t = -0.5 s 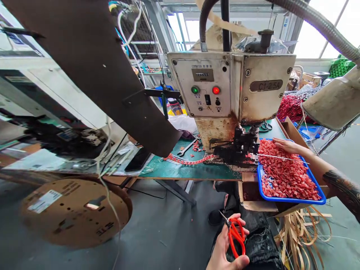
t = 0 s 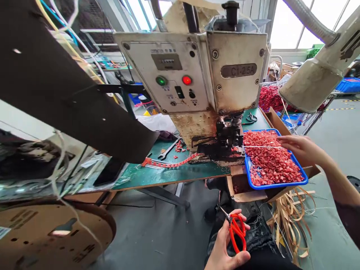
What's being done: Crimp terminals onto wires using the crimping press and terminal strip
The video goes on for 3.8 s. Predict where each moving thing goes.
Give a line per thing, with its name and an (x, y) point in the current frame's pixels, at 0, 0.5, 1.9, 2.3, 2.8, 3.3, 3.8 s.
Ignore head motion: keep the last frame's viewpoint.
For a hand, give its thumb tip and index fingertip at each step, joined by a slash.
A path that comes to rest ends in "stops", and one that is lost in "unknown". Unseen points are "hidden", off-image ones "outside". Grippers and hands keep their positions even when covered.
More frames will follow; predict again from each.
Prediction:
red-handled scissors: (236, 229) (248, 240) (267, 176) (250, 162) (244, 243) (226, 222) (223, 221)
red terminal strip: (173, 165) (173, 165) (179, 162) stops
left hand: (247, 259)/(243, 213) (261, 265)/(249, 226) (169, 164)/(177, 158) (166, 161)/(172, 155) (165, 160)/(168, 155) (166, 157)/(165, 157) (164, 156)/(163, 159)
right hand: (284, 148)/(277, 143) (241, 245)/(242, 228) (267, 171)/(264, 175) (242, 156)/(249, 157) (233, 256)/(239, 236) (214, 229)/(220, 219) (211, 226)/(217, 216)

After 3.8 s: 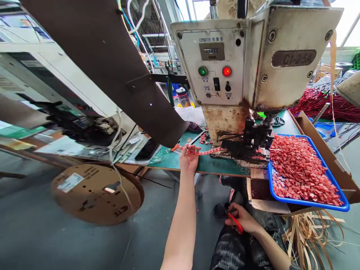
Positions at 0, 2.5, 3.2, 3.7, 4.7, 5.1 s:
left hand: (188, 144)/(187, 147) (187, 144)/(182, 145) (180, 141)/(176, 143) stops

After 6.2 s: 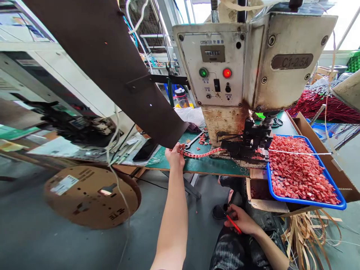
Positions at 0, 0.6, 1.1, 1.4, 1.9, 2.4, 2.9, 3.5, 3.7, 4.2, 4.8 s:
red-handled scissors: (232, 223) (232, 223) (232, 223) (232, 223) (232, 223) (232, 224) (244, 233) (264, 178) stops
left hand: (179, 142)/(176, 143) (180, 141)/(175, 144) (181, 141)/(177, 143) (182, 141)/(179, 143) (184, 141)/(179, 144) (185, 141)/(181, 143) (185, 141)/(182, 142) stops
right hand: (221, 226)/(227, 216) (221, 226)/(228, 216) (221, 226)/(228, 216) (221, 226)/(228, 216) (221, 226)/(228, 216) (221, 226)/(228, 216) (239, 234)/(236, 223) (261, 174)/(260, 172) (261, 173)/(260, 171) stops

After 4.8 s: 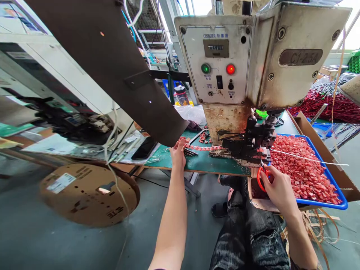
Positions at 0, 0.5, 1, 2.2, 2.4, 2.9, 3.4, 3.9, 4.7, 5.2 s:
red-handled scissors: (264, 175) (254, 209) (227, 231) (229, 224) stops
left hand: (183, 138)/(184, 139) (186, 138)/(185, 138) (175, 134)/(172, 133) (185, 139)/(182, 139) (183, 139)/(182, 138) (182, 138)/(183, 138) (183, 138)/(184, 139) (183, 138)/(185, 139) (181, 138)/(185, 138) (180, 138)/(181, 137)
right hand: (262, 171)/(260, 170) (250, 206)/(245, 202) (220, 233)/(219, 229) (220, 222)/(221, 220) stops

